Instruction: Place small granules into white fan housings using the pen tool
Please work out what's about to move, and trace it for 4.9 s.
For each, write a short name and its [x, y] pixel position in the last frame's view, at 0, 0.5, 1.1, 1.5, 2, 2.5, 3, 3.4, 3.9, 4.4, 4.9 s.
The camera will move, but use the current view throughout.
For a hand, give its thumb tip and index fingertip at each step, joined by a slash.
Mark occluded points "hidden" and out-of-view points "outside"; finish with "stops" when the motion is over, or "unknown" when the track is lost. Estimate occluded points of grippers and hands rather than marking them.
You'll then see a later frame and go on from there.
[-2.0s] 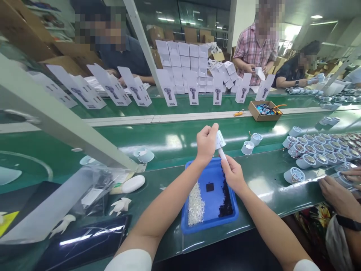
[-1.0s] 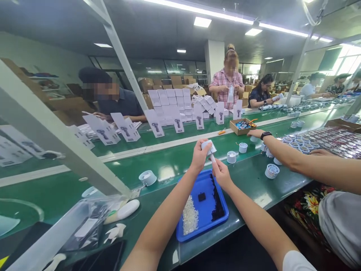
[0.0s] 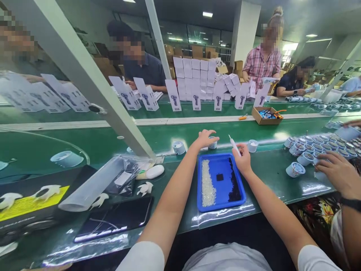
white pen tool: [235, 146] [226, 156] [218, 163] [224, 161] [225, 160] [224, 161] [224, 163] [232, 150] [234, 148] [234, 149] [229, 152]
white cylindrical fan housing: [179, 148] [185, 149] [185, 146] [186, 147] [191, 143] [193, 139] [191, 124] [210, 132] [217, 135] [220, 136] [228, 133]
left hand: [217, 140]/[215, 134] [197, 148]/[191, 141] [195, 151]/[189, 140] [200, 150]/[193, 136] [202, 153]/[199, 140] [200, 140]/[197, 134] [195, 112]/[190, 114] [214, 123]/[214, 128] [221, 127]/[217, 131] [224, 128]/[220, 133] [222, 125]/[217, 136]
right hand: [234, 149]/[236, 147] [226, 154]/[225, 154] [216, 160]/[219, 162] [219, 158]/[223, 160] [221, 156]/[225, 159] [220, 158]/[223, 161] [218, 159]/[221, 163] [232, 151]/[233, 150] [234, 149]/[234, 146] [234, 150]/[233, 146] [229, 154]/[221, 153]

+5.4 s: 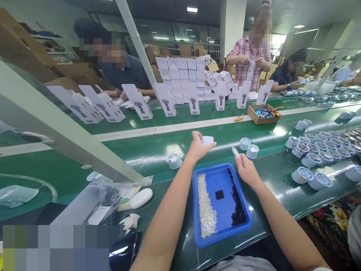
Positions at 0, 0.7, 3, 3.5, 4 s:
white pen tool: [236, 153] [237, 147] hidden hidden [232, 169]
white cylindrical fan housing: [208, 141] [212, 149] stops
white cylindrical fan housing: [174, 160] [181, 160] hidden hidden [178, 147]
left hand: [217, 145]/[206, 139] [196, 153]/[193, 146] unknown
right hand: [237, 157]/[237, 162] [238, 151]/[237, 153] unknown

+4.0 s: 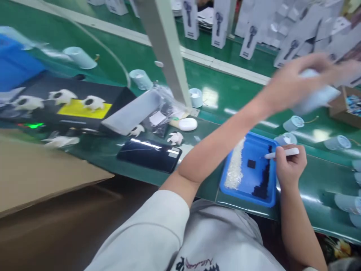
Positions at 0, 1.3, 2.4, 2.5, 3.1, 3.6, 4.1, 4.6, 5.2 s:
white pen tool: [282, 154] [277, 159] [296, 146] [296, 146] [300, 149] [284, 144] [289, 150] [284, 143] [264, 156]
white cylindrical fan housing: [315, 92] [282, 92] [298, 115] [301, 117] [304, 119] [319, 125] [325, 132] [302, 109] [307, 130]
white cylindrical fan housing: [195, 98] [195, 98] [195, 98] [195, 98] [195, 98] [195, 98] [195, 98] [195, 98] [224, 101]
left hand: [327, 68]/[316, 86] [283, 75]/[277, 82] [293, 109]/[283, 110] [296, 113]/[285, 112] [298, 115]/[289, 114] [305, 105]/[286, 117] [303, 111]/[285, 124] [300, 115]/[287, 105] [252, 128]/[257, 112]
right hand: [278, 147]/[280, 152] [272, 152]/[275, 160] [295, 147]/[297, 145] [295, 147]/[296, 145] [301, 148]/[299, 147] [281, 147]/[271, 145] [293, 151]/[276, 154] [279, 145]/[277, 142] [267, 152]/[262, 153]

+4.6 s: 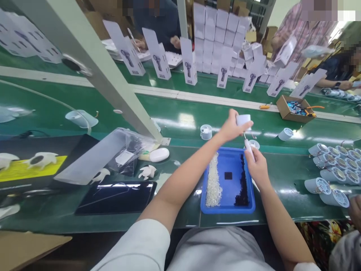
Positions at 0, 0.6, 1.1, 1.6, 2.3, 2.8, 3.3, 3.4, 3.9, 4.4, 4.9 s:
white pen tool: [249, 148] [234, 165] [232, 165] [254, 154] [251, 154] [247, 156] [239, 170] [242, 168] [238, 167] [240, 162] [238, 170]
white cylindrical fan housing: [244, 122] [252, 136] stops
white cylindrical fan housing: [206, 132] [209, 128] [211, 124] [217, 123] [225, 120] [226, 121] [225, 121] [225, 120] [225, 121] [226, 120] [226, 118]
left hand: [251, 124]/[241, 118] [223, 141]/[225, 127] [214, 132]/[215, 122] [221, 132]/[221, 122] [227, 128]/[227, 118] [229, 129]/[229, 119] [228, 128]/[228, 119] [228, 128]/[228, 118] [228, 129]/[229, 119] [229, 128]/[230, 119] [230, 126]/[230, 112]
right hand: [245, 151]/[245, 149] [233, 161]/[233, 162] [229, 163]/[230, 164] [250, 150]/[252, 154] [248, 150]/[251, 155] [243, 152]/[245, 157] [233, 165]/[242, 173] [237, 163]/[245, 171] [234, 162]/[239, 167] [233, 158]/[239, 165] [233, 164]/[238, 171]

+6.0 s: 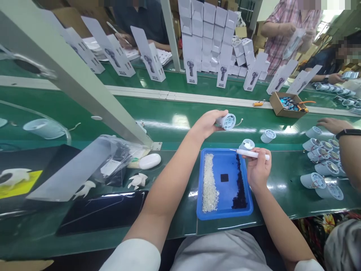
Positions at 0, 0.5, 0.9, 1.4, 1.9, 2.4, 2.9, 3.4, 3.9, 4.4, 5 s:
white pen tool: [251, 154] [253, 149] [246, 145] [248, 151] [248, 143] [233, 152] [231, 160] [227, 160] [228, 159] [232, 161] [245, 154]
white cylindrical fan housing: [226, 121] [240, 128] [241, 128] [233, 138] [232, 126] [215, 107] [209, 131] stops
white cylindrical fan housing: [212, 134] [212, 134] [212, 134] [212, 134] [212, 134] [212, 134] [226, 135] [222, 118] [217, 114] stops
left hand: [229, 111]/[226, 116] [244, 125]/[237, 125] [248, 117]/[236, 127] [237, 108]/[236, 129] [249, 122]/[242, 122] [222, 118]/[211, 106] [222, 142]/[226, 133] [222, 116]/[219, 118] [215, 108]/[209, 111] [215, 107]/[208, 110] [215, 104]/[207, 107]
right hand: [262, 150]/[257, 153] [256, 150]/[251, 147] [245, 152]/[242, 149] [247, 154]/[241, 157] [243, 152]/[240, 154] [233, 157]/[230, 154] [228, 159]/[229, 158] [227, 158]/[226, 158] [227, 157]/[226, 158] [228, 157]/[232, 163] [242, 149]/[244, 156]

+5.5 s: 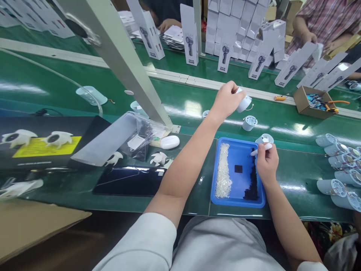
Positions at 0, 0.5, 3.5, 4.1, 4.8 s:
white pen tool: [261, 149] [253, 155] hidden [254, 153] [244, 152]
white cylindrical fan housing: [243, 101] [245, 103] [269, 115] [253, 119] [238, 122]
white cylindrical fan housing: [206, 115] [206, 115] [206, 115] [244, 125] [244, 96]
left hand: [240, 92]/[234, 94] [243, 95]/[235, 95] [277, 123]/[264, 114] [239, 132]/[242, 128] [243, 92]/[239, 95]
right hand: [260, 143]/[260, 151] [248, 152]/[249, 157] unknown

